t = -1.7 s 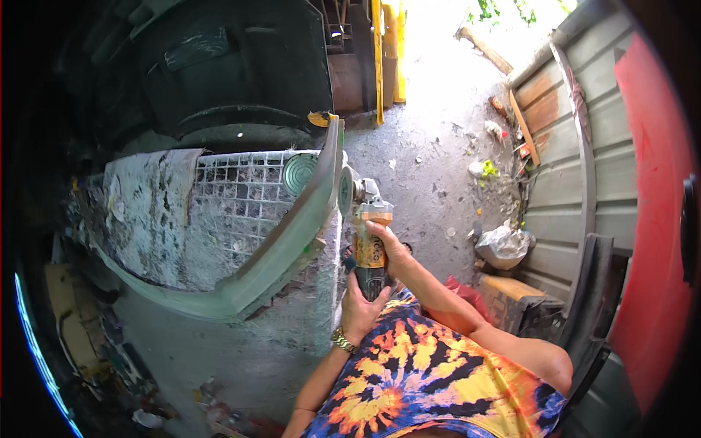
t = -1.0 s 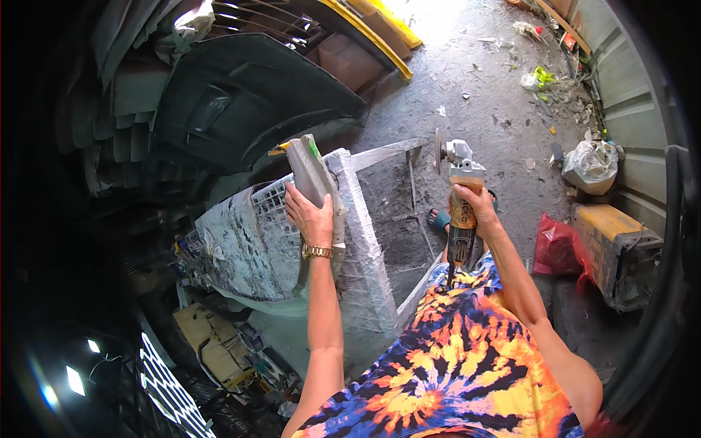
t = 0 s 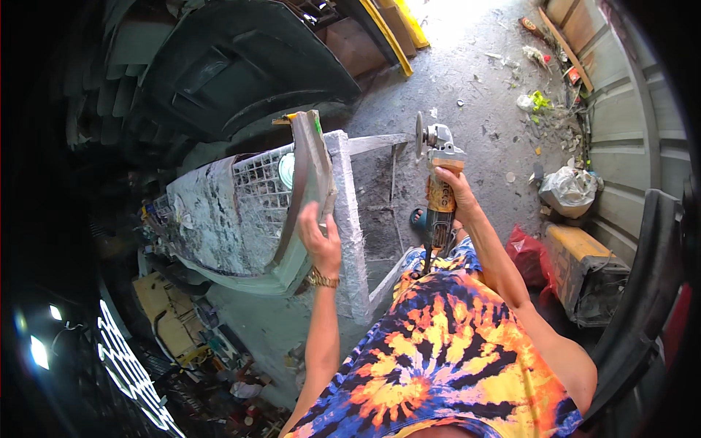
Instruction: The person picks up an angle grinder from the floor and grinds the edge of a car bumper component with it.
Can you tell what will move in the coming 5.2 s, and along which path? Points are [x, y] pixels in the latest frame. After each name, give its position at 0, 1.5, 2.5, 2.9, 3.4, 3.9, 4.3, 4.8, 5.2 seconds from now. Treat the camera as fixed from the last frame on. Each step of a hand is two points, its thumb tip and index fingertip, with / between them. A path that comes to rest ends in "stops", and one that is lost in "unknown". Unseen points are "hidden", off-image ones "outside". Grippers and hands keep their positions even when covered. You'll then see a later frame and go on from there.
orange and black angle grinder: [441, 192] [469, 122] [443, 99] [442, 126] [436, 129] [416, 150] [418, 163] [404, 173] [421, 159]
left hand: [334, 218]/[317, 206] outside [409, 341]/[358, 315] [360, 202]/[346, 187] [357, 217]/[340, 195] [325, 197]/[290, 189] [315, 198]/[280, 190] [418, 267]/[441, 263] [417, 323]/[420, 323]
right hand: [437, 170]/[432, 171] [464, 100]/[459, 102] [424, 77]/[419, 87] [434, 101]/[428, 109] [427, 104]/[423, 113] [406, 123]/[401, 133] [404, 140]/[401, 148] [396, 142]/[383, 158] [417, 125]/[401, 140]

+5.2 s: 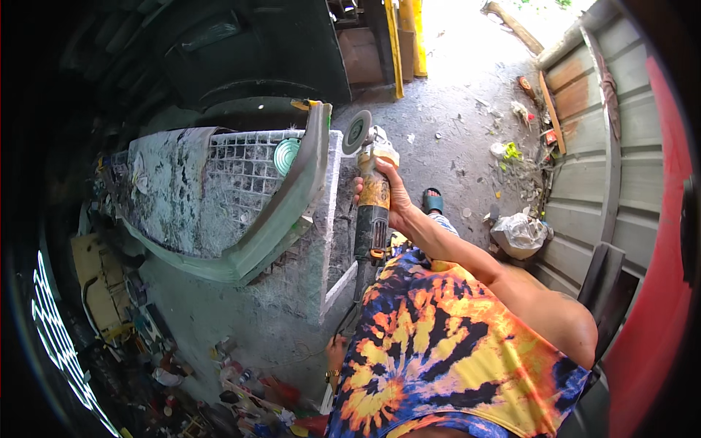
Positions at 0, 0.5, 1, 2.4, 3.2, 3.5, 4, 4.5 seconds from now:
orange and black angle grinder: [375, 189] [372, 203] [369, 205] [368, 205] [369, 209] [369, 211] [365, 215] [384, 209]
left hand: [343, 333]/[345, 333] [324, 332]/[325, 332] [325, 334]/[325, 334] [330, 334]/[328, 333] [331, 334]/[328, 332] [327, 335]/[324, 333] [326, 337]/[322, 334] [315, 326]/[312, 326]
right hand: [380, 158]/[362, 166] [378, 174]/[357, 187] [371, 177]/[354, 189] [369, 178]/[353, 190] [369, 182]/[353, 194] [370, 183]/[354, 195] [364, 187]/[350, 199] [384, 182]/[363, 193]

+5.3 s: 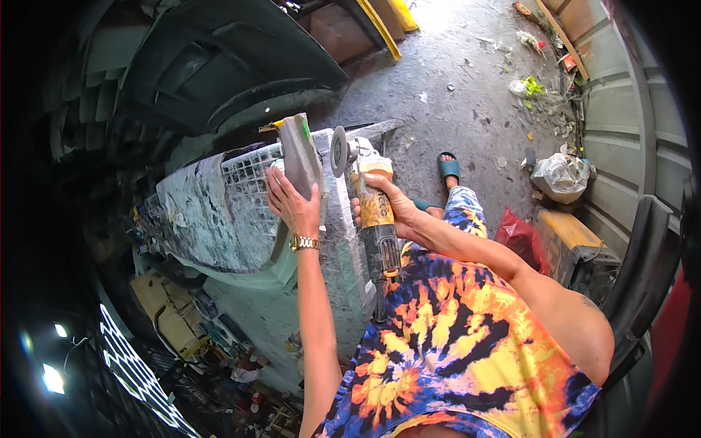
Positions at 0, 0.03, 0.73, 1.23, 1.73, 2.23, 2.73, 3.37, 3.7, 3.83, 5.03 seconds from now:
orange and black angle grinder: [375, 205] [375, 204] [372, 204] [377, 201] [384, 195] [380, 195] [380, 193] [379, 197] [377, 191] [377, 191] [393, 181]
left hand: [313, 184]/[271, 168] [314, 189]/[272, 173] [386, 250]/[367, 225] [391, 248]/[375, 220] [399, 244]/[383, 216] [397, 243]/[383, 217] [398, 242]/[383, 215] [397, 244]/[381, 219] [395, 239]/[381, 213] [396, 238]/[381, 212] [303, 150]/[253, 141]
right hand: [370, 174]/[355, 187] [370, 174]/[355, 188] [362, 179]/[355, 189] [366, 176]/[360, 187] [370, 171]/[369, 178] [367, 172]/[365, 180] [368, 170]/[365, 179] [367, 173]/[362, 184] [364, 168]/[361, 178] [364, 166]/[360, 177] [387, 154]/[377, 164]

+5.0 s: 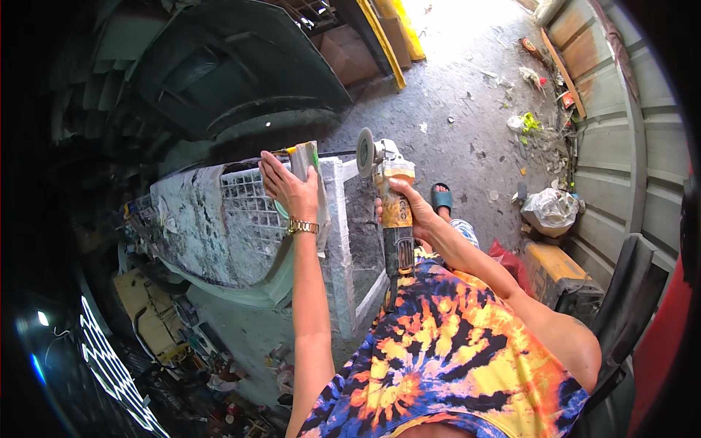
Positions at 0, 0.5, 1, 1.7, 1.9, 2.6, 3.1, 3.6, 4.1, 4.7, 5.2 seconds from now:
orange and black angle grinder: [395, 206] [377, 208] [372, 207] [377, 204] [372, 203] [375, 202] [371, 205] [406, 193] [390, 206] [370, 209] [377, 205]
left hand: [310, 168]/[264, 153] [349, 230]/[310, 214] [391, 242]/[364, 217] [397, 242]/[367, 213] [395, 240]/[366, 212] [396, 240]/[367, 212] [393, 243]/[367, 215] [314, 188]/[270, 170] [295, 194]/[249, 179] outside outside
right hand: [393, 179]/[380, 189] [368, 183]/[359, 194] [360, 183]/[353, 192] [367, 178]/[358, 186] [364, 177]/[355, 185] [366, 177]/[357, 186] [362, 180]/[354, 190] [408, 166]/[391, 175] [387, 180]/[374, 187] [357, 185]/[347, 196] [367, 179]/[357, 191]

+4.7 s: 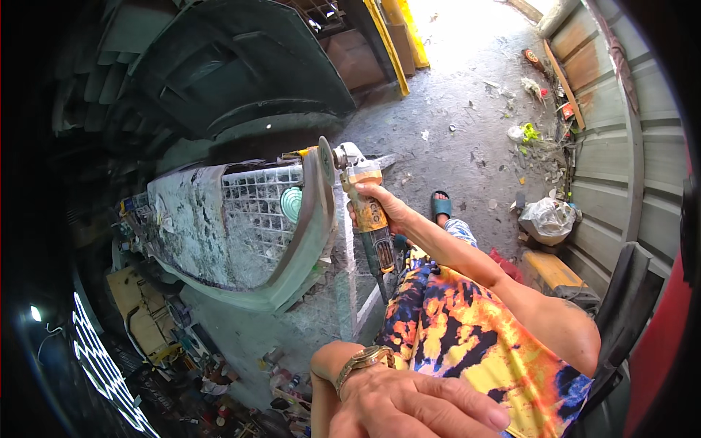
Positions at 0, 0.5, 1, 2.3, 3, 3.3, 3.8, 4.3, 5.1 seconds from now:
orange and black angle grinder: [368, 209] [375, 205] [377, 204] [379, 197] [378, 196] [385, 207] [387, 189] [394, 198] [409, 204]
right hand: [356, 185]/[345, 196] [365, 179]/[356, 191] [367, 178]/[357, 189] [369, 172]/[361, 183] [369, 171]/[362, 180] [374, 184]/[370, 188] [375, 167]/[372, 170] [384, 174]/[381, 177] [402, 184]/[395, 186]

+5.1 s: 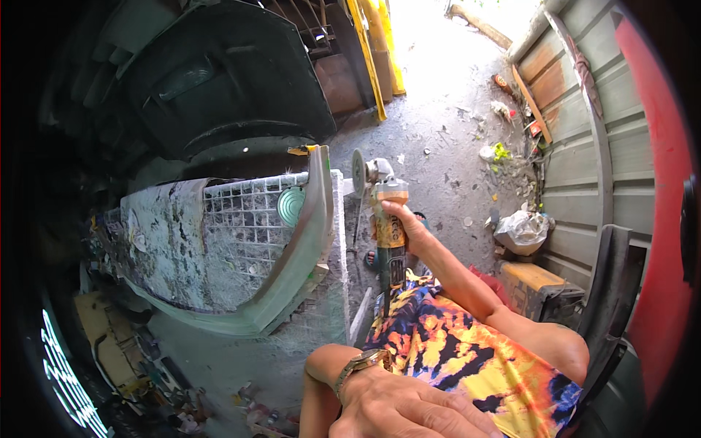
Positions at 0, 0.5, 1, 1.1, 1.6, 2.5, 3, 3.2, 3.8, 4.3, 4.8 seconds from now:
orange and black angle grinder: [390, 226] [411, 212] [409, 217] [401, 219] [352, 242] [355, 232] [366, 229] [365, 224] [371, 221] [375, 231] [373, 214]
right hand: [383, 205]/[374, 209] [415, 186]/[403, 189] [411, 191]/[400, 194] [403, 194]/[393, 198] [340, 221]/[329, 225] [343, 209]/[335, 214] [353, 208]/[347, 209] [355, 203]/[348, 205] [360, 200]/[356, 200] [363, 212]/[360, 209] [361, 196]/[358, 194]

